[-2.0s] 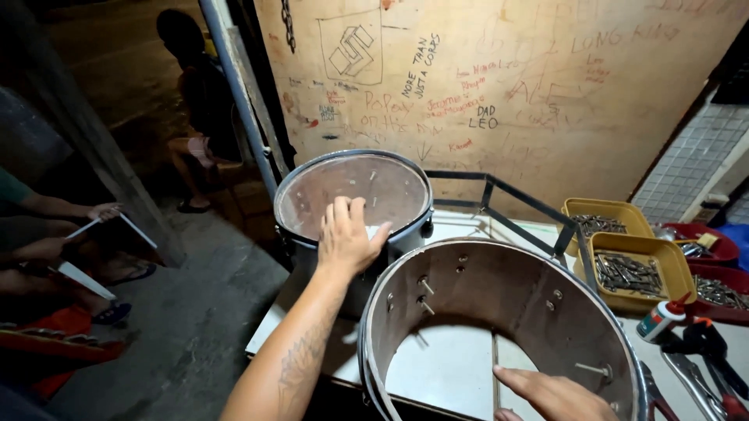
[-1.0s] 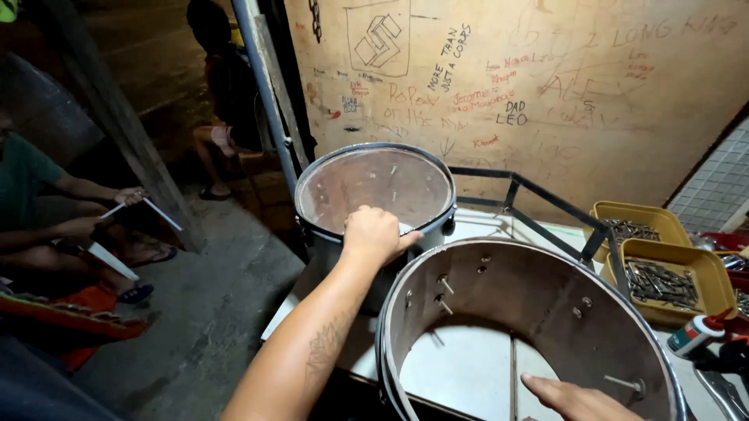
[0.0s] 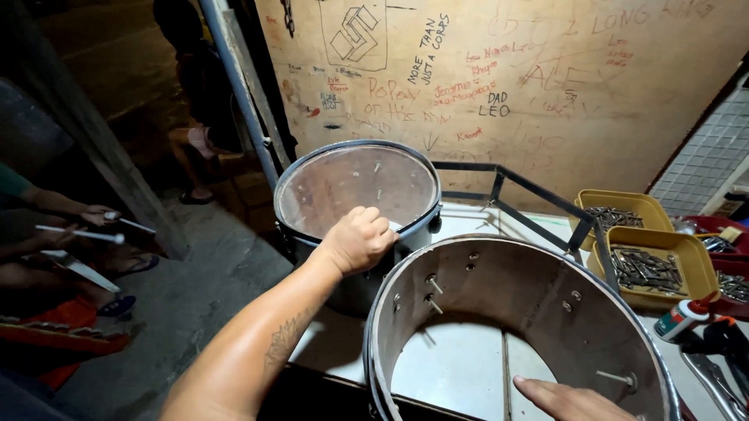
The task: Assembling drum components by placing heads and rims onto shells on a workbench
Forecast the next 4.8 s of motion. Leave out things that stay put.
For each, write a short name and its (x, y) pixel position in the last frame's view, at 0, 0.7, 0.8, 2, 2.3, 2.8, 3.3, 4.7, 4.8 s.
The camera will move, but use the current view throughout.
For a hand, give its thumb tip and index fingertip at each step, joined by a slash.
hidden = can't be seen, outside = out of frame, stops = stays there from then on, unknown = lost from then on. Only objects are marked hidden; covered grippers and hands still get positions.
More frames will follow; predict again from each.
left hand: (393, 233)/(382, 242) (380, 234)/(377, 243) (382, 233)/(375, 240) (390, 232)/(374, 244) (392, 231)/(373, 245) (386, 233)/(374, 243) (386, 232)/(373, 242) (148, 306)/(128, 318) (184, 282)/(179, 279)

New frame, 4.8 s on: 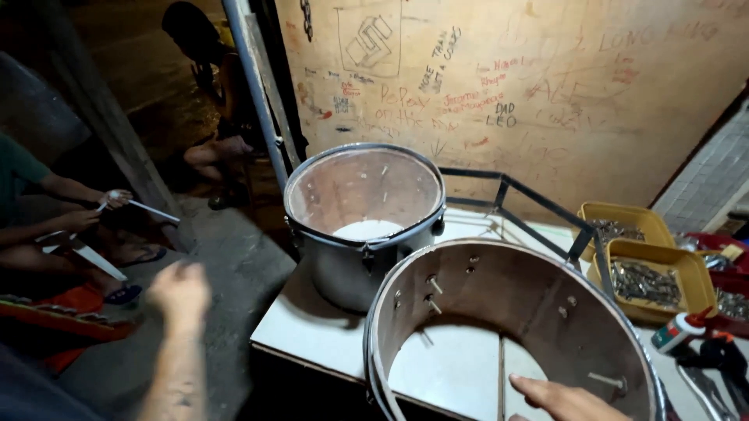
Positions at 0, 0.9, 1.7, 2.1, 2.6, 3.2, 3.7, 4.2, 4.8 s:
left hand: (196, 268)/(192, 265) (387, 238)/(380, 240) (395, 232)/(379, 241) (387, 232)/(380, 240) (390, 233)/(384, 240) (389, 232)/(386, 242) (381, 251)/(377, 249) (369, 251)/(366, 234) (356, 241)/(357, 235)
right hand: outside/(511, 368) (524, 413)/(519, 360) (530, 418)/(525, 362) outside/(524, 366) outside/(523, 363) (528, 420)/(521, 363) (526, 418)/(518, 362) outside/(526, 373) outside/(520, 380)

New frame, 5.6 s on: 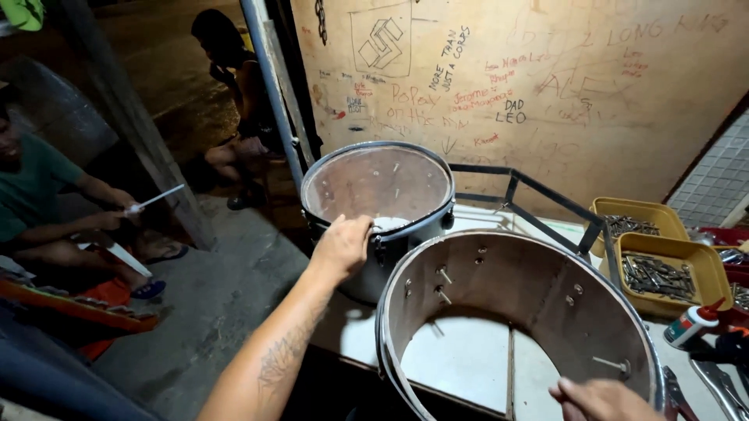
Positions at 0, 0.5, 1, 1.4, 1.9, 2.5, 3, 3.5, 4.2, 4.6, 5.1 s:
smaller drum with clear head: (377, 210) (370, 216) (356, 223) (355, 220) (349, 226) (347, 235) stops
larger open drum shell: (518, 331) (521, 335) (522, 338) (541, 301) (545, 286) (551, 276) (549, 280) (546, 278) (549, 277) stops
black metal drum carrier frame: (514, 185) (509, 187) (486, 182) (466, 165) (475, 162) (466, 164) (459, 165) stops
small metal tension rod: hidden (351, 218) (342, 231) (352, 234) (370, 243) (383, 224) (377, 204) (372, 208) (371, 204) (330, 214) (301, 264)
left hand: (371, 231)/(370, 230) (350, 227)/(349, 223) (341, 239)/(339, 236) (358, 241)/(356, 238) (372, 247)/(369, 243) (380, 230)/(376, 226) (377, 212)/(369, 212) (374, 215)/(365, 217) (371, 212)/(367, 209) (328, 217)/(331, 207) (293, 268)/(297, 259)

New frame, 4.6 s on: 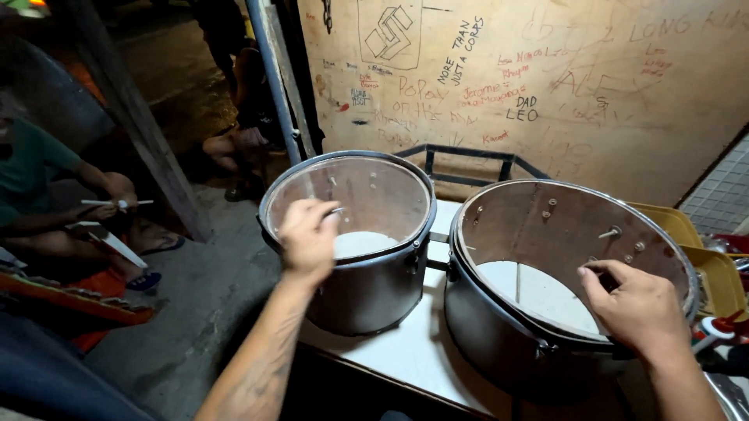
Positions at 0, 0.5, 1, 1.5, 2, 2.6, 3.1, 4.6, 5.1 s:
smaller drum with clear head: (350, 236) (350, 236) (350, 236) (350, 236) (350, 236) (350, 236) (346, 240) (388, 329) (391, 331)
larger open drum shell: (565, 282) (568, 286) (567, 286) (568, 285) (571, 288) (569, 286) (566, 288) (554, 242) (553, 237)
black metal drum carrier frame: (470, 161) (470, 161) (470, 161) (470, 161) (470, 161) (470, 161) (470, 161) (394, 178) (388, 177)
small metal tension rod: (335, 212) (303, 265) (308, 263) (309, 264) (307, 270) (303, 261) (302, 265) hidden hidden
left hand: (333, 215)/(336, 204) (295, 268)/(299, 259) (302, 267)/(301, 268) (304, 268)/(301, 270) (302, 278)/(309, 264) (296, 261)/(300, 253) (294, 264)/(293, 256) outside/(463, 419) outside
right hand: (586, 274)/(587, 271) (584, 274)/(586, 273) (586, 274)/(586, 272) (584, 274)/(587, 272) (587, 274)/(589, 273) (586, 275)/(586, 272) (613, 347)/(638, 328) outside/(488, 400) outside/(489, 401)

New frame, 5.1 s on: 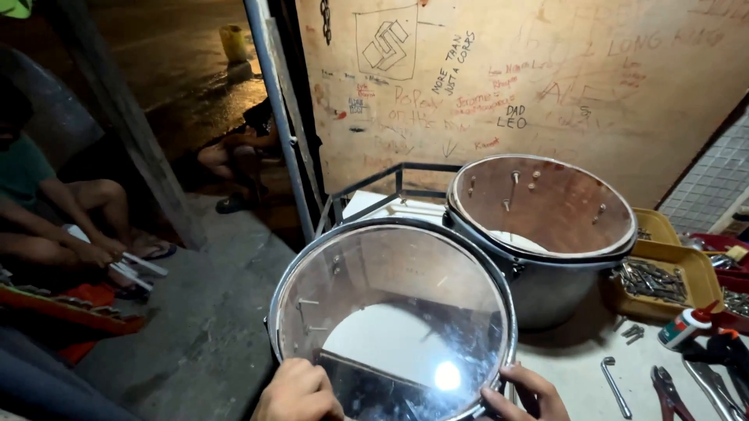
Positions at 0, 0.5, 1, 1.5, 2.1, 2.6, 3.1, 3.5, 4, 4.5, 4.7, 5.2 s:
smaller drum with clear head: (392, 325) (395, 333) (416, 332) (423, 320) (428, 319) (427, 317) (426, 320) (424, 320) (426, 314) stops
larger open drum shell: (542, 232) (530, 225) (494, 204) (485, 194) (475, 187) stops
black metal drum carrier frame: (386, 180) (380, 184) (346, 192) (343, 189) (337, 182) stops
right hand: (487, 419)/(487, 388) outside/(516, 400) (544, 372)/(543, 343) (557, 355)/(551, 327) (557, 351)/(559, 332) (542, 345)/(565, 335) (532, 315)/(569, 336) (537, 305)/(555, 324) (543, 299)/(562, 328) (538, 301)/(560, 322) (543, 299)/(551, 321) (550, 300)/(551, 317)

